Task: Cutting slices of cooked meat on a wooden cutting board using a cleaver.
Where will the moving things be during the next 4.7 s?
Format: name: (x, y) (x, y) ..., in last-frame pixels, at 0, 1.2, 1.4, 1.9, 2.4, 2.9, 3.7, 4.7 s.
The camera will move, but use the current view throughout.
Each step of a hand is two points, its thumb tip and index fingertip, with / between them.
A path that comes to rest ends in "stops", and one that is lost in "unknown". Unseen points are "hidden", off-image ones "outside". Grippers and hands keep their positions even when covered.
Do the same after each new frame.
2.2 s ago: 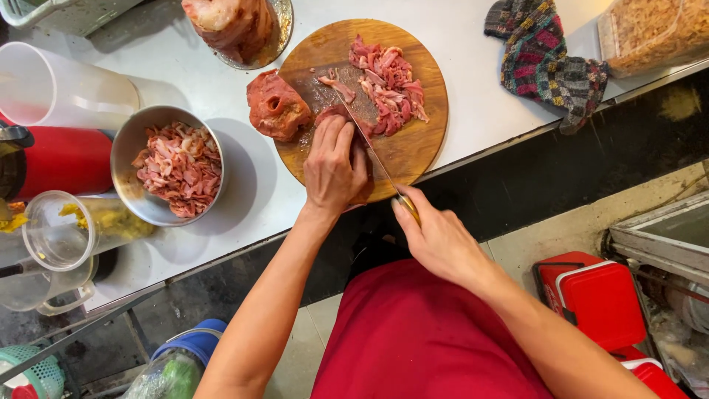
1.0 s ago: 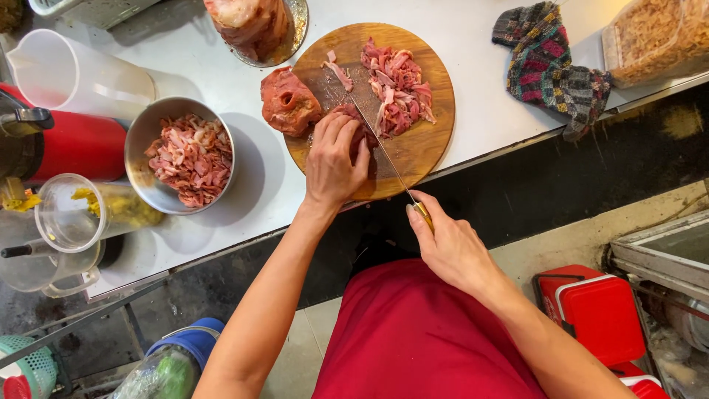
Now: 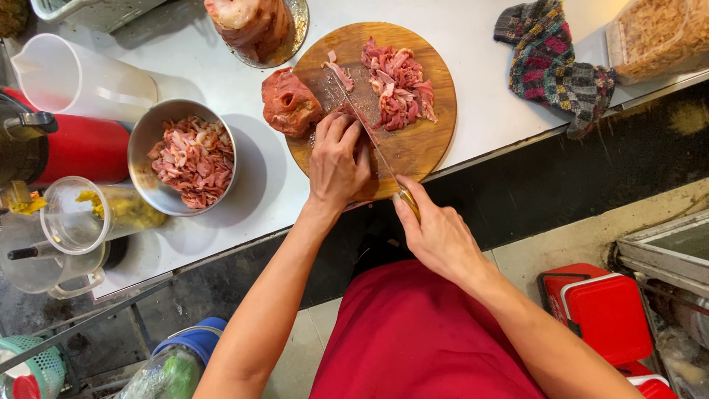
cleaver with yellow handle: (374, 144) (388, 168) (367, 133) (398, 140) (372, 148) (388, 163) (387, 165) (372, 142)
right hand: (399, 197)/(402, 171) (408, 217)/(408, 193) (396, 195)/(398, 174) (422, 204)/(425, 179) (402, 209)/(406, 182) (409, 211)/(410, 185) (409, 212)/(410, 187) (404, 203)/(407, 176)

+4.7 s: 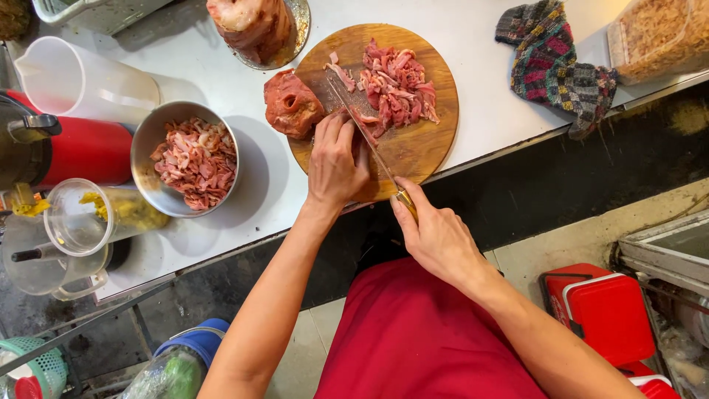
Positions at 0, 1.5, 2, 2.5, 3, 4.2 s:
cleaver with yellow handle: (370, 145) (380, 152) (412, 137) (378, 149) (380, 152) (393, 126)
right hand: (400, 206)/(404, 180) (406, 201)/(408, 176) (431, 197)/(435, 174) (407, 208)/(411, 180) (404, 200)/(407, 175) (418, 173)/(419, 154)

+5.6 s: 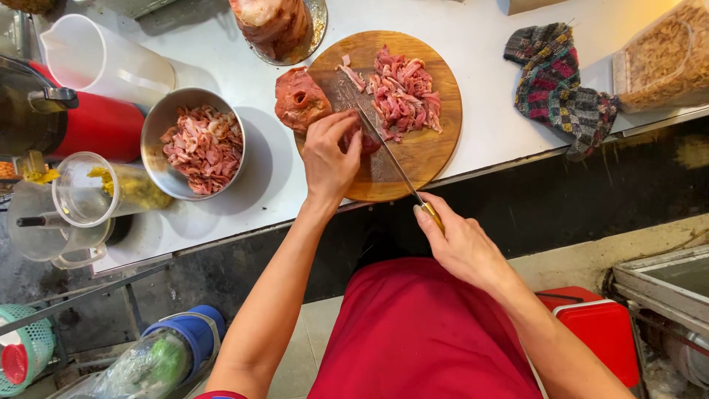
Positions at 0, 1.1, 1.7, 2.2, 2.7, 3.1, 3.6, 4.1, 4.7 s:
cleaver with yellow handle: (397, 164) (368, 118) (359, 128) (366, 146) (371, 157) (373, 159) (352, 128) (361, 140) (368, 155)
small dark red piece of cooked meat: (354, 137) (355, 121) (349, 122) (348, 124) stops
left hand: (356, 129)/(351, 115) (357, 126)/(340, 108) (345, 109)/(339, 107) (368, 115)/(337, 113) (356, 114)/(335, 116) (345, 112)/(335, 115) (341, 107)/(334, 113) (336, 107)/(332, 116) (351, 109)/(328, 111)
right hand: (425, 213)/(425, 192) (388, 168)/(397, 159) (380, 181)/(390, 157) (394, 203)/(402, 177) (394, 206)/(398, 178) (396, 206)/(399, 182) (385, 185)/(389, 164) (387, 194)/(393, 169) (392, 203)/(396, 178)

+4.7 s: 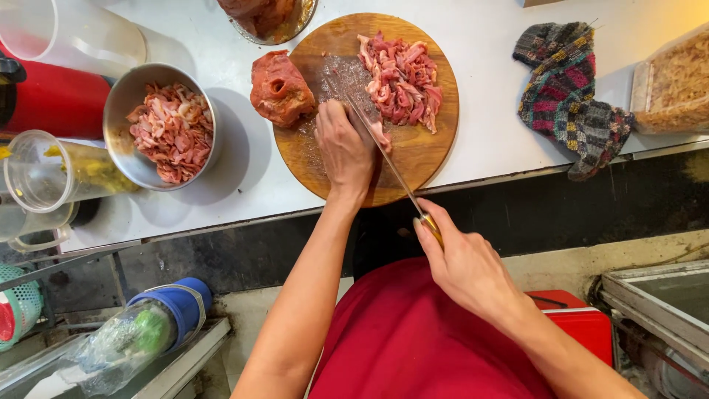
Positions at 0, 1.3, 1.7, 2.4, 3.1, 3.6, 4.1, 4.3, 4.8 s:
cleaver with yellow handle: (391, 166) (403, 139) (388, 163) (360, 132) (401, 145) (405, 152) (379, 159) (355, 126) (377, 151)
small dark red piece of cooked meat: (361, 126) (366, 132) (355, 123) (349, 130) (354, 134) (349, 125) (345, 121) (347, 121) (351, 125)
left hand: (370, 113)/(346, 114) (346, 108)/(342, 116) (352, 103)/(341, 109) (361, 110)/(336, 120) (335, 110)/(330, 115) (331, 106)/(325, 109) (339, 101)/(327, 107) (345, 104)/(332, 106) (350, 102)/(336, 111)
right hand: (417, 219)/(419, 191) (429, 204)/(431, 178) (416, 221)/(418, 192) (397, 198)/(398, 174) (421, 199)/(422, 172) (436, 212)/(435, 187) (411, 214)/(412, 185) (396, 189)/(398, 161) (410, 211)/(410, 182)

